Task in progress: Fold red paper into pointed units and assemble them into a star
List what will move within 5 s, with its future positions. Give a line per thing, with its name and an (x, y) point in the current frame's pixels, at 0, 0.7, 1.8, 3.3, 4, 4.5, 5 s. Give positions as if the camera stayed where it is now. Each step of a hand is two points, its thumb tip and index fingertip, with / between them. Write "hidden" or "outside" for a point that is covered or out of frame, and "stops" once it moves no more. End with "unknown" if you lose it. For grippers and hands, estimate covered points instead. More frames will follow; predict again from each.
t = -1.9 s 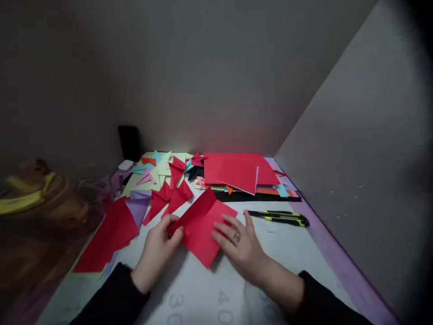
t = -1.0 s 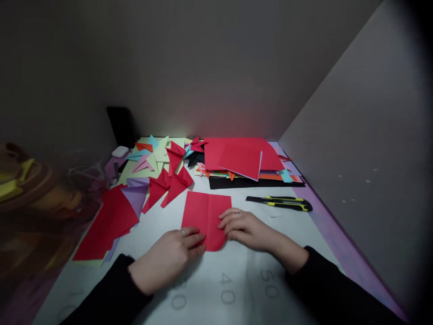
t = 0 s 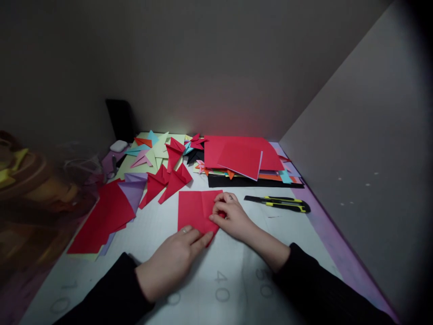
left hand: (196, 248)/(214, 237) (206, 249)/(211, 248) (200, 257)/(208, 251) (202, 277)/(208, 269) (194, 244)/(202, 245) (195, 236)/(200, 240) (201, 223)/(203, 224)
right hand: (211, 216)/(215, 218) (211, 214)/(214, 217) (218, 252)/(208, 245) (236, 231)/(219, 220) (223, 246)/(209, 233) (226, 253)/(211, 241) (227, 254)/(215, 247)

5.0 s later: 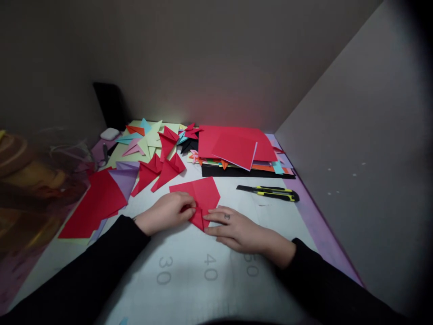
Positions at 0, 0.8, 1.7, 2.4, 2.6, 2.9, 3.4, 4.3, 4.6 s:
left hand: (192, 210)/(195, 212) (191, 206)/(192, 211) (191, 207)/(191, 210) (191, 206)/(190, 210) (190, 207)/(184, 202) (173, 195)/(173, 192) (181, 247)/(185, 215) (205, 251)/(206, 213) (207, 248)/(203, 204)
right hand: (216, 239)/(205, 233) (215, 242)/(202, 231) (218, 241)/(207, 232) (216, 243)/(203, 240) (215, 245)/(206, 244) (214, 243)/(204, 243) (214, 246)/(203, 243) (222, 213)/(215, 204) (217, 221)/(206, 211)

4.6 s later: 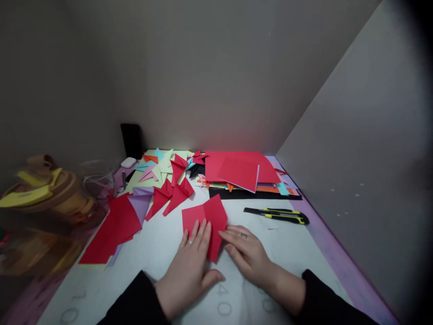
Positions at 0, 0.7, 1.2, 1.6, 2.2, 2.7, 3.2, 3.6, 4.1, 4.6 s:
small creased red paper sheet: (206, 224) (213, 225) (208, 225) (210, 227) (211, 229) (212, 232) (212, 232) (215, 245) (220, 237) (216, 227)
left hand: (220, 277)/(214, 227) (206, 233)/(208, 224) (203, 232)/(202, 222) (190, 232)/(189, 210) (199, 276)/(206, 268) (195, 252)/(200, 246) (197, 239)/(200, 231) (192, 244)/(197, 237) (190, 251)/(194, 247) (185, 239)/(182, 245)
right hand: (229, 246)/(217, 235) (230, 228)/(229, 215) (225, 252)/(222, 237) (217, 252)/(203, 241) (226, 250)/(218, 246) (221, 252)/(210, 248) (222, 260)/(207, 253) (226, 248)/(221, 239) (234, 249)/(227, 238) (230, 237)/(234, 241)

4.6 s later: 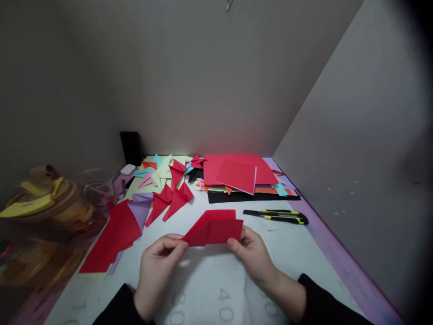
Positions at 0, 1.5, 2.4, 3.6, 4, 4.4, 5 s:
small creased red paper sheet: (215, 229) (213, 233) (210, 241) (209, 248) (207, 245) (198, 252) (221, 227)
left hand: (184, 243)/(181, 249) (186, 240)/(178, 255) (189, 241)/(187, 249) (191, 244)/(176, 249) (189, 244)/(176, 253) (188, 258)/(184, 268) (176, 237)/(171, 243)
right hand: (228, 239)/(233, 243) (232, 234)/(238, 242) (226, 237)/(230, 229) (225, 244)/(231, 236) (227, 240)/(229, 230) (201, 251)/(199, 255) (228, 216)/(229, 227)

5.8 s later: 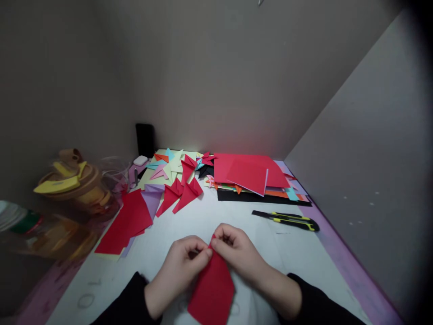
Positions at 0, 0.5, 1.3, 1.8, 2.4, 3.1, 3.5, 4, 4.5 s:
small creased red paper sheet: (214, 288) (243, 231) (199, 290) (209, 253) (209, 263) (213, 251) (202, 278) (197, 297) (202, 286)
left hand: (212, 250)/(211, 261) (204, 247)/(207, 256) (213, 247)/(215, 263) (203, 250)/(207, 244) (204, 248)/(202, 262) (205, 259)/(210, 262) (207, 259)/(211, 268) (211, 261)/(212, 280) (209, 262)/(213, 277)
right hand: (210, 241)/(216, 246) (261, 200)/(266, 208) (218, 245)/(216, 251) (226, 236)/(224, 240) (233, 244)/(227, 243) (231, 234)/(233, 246) (226, 244)/(224, 247) (228, 251)/(226, 254) (227, 245)/(227, 254)

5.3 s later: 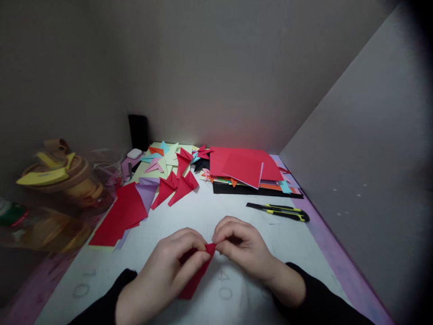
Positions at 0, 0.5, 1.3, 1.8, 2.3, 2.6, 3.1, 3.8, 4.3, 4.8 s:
small creased red paper sheet: (194, 277) (198, 268) (212, 222) (214, 201) (215, 215) (215, 217) (213, 219) (220, 209) (229, 196) (238, 190)
left hand: (205, 250)/(206, 260) (202, 254)/(205, 265) (226, 199)/(224, 209) (228, 180)/(226, 189) (228, 186)/(229, 195) (229, 190)/(231, 198) (227, 187)/(229, 195) (229, 183)/(228, 191) (223, 183)/(223, 191) (222, 180)/(216, 184)
right hand: (215, 243)/(215, 249) (217, 245)/(213, 253) (235, 190)/(236, 197) (236, 176)/(233, 177) (237, 183)/(234, 184) (240, 185)/(240, 191) (241, 181)/(242, 190) (244, 175)/(245, 183) (259, 168)/(259, 178) (274, 162)/(273, 173)

